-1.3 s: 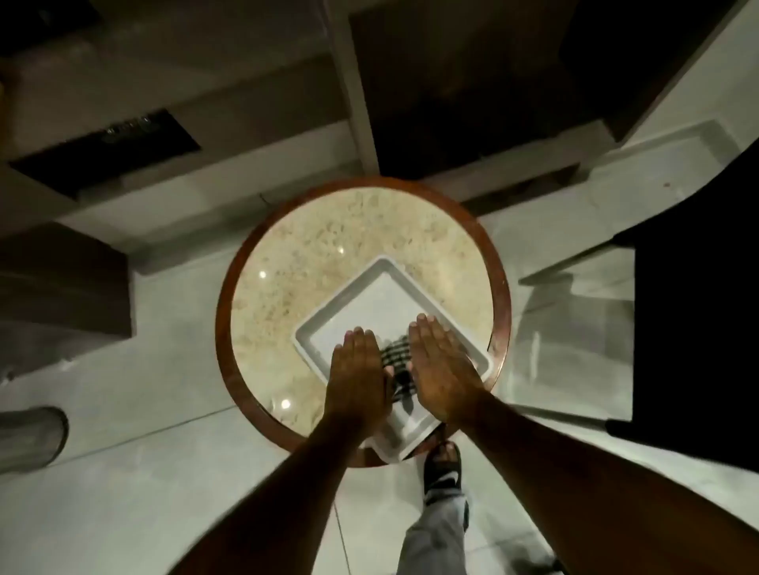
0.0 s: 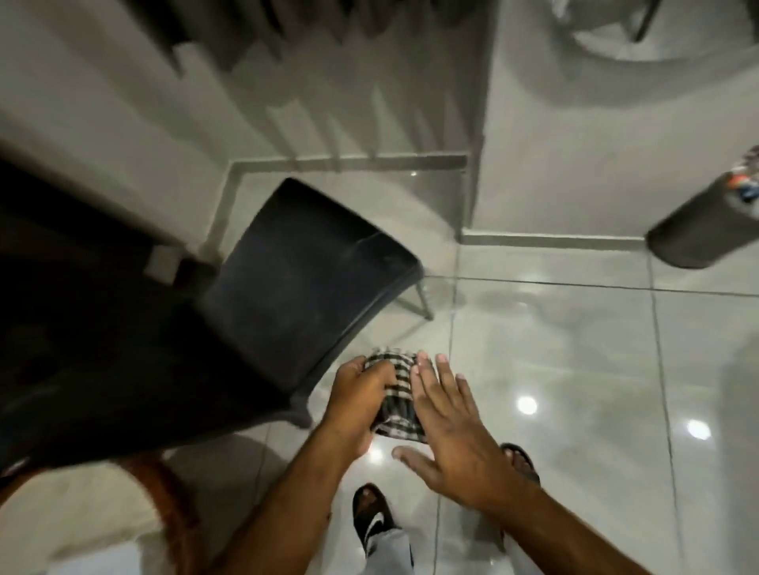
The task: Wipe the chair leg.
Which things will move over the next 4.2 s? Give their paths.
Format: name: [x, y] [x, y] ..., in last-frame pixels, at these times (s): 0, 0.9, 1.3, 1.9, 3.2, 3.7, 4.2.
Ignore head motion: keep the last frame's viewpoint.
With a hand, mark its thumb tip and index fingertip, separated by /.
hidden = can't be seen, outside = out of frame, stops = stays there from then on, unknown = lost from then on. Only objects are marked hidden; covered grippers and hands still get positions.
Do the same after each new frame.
black and white checkered rag: [395, 394] [429, 274] [427, 309] [408, 315] [326, 451] [323, 421] [313, 440]
left hand: [393, 383]/[412, 373] [406, 281]/[411, 281] [396, 278]/[410, 285] [394, 278]/[409, 285] [311, 397]/[310, 380] [318, 397]/[317, 389] [306, 387]/[316, 382]
right hand: [391, 442]/[414, 366] [414, 299]/[440, 275] [420, 320]/[434, 306] [417, 311]/[430, 304] [310, 469]/[342, 448] [308, 447]/[332, 423] [316, 441]/[322, 430]

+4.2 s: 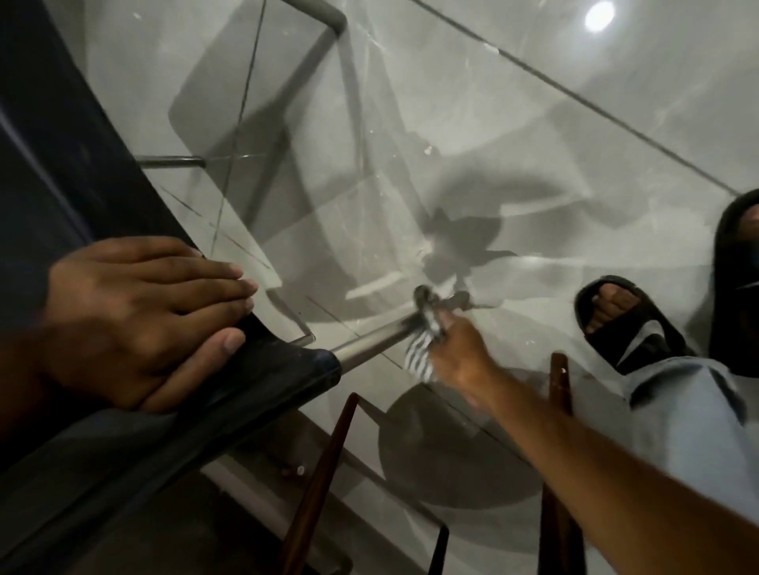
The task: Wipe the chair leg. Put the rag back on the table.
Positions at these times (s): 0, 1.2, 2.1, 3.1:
black and white checkered rag: [422, 337] [491, 445] hidden outside
left hand: [229, 328]/[253, 295] [295, 323]/[274, 306] unknown
right hand: [427, 333]/[417, 313] [538, 448]/[445, 320] unknown

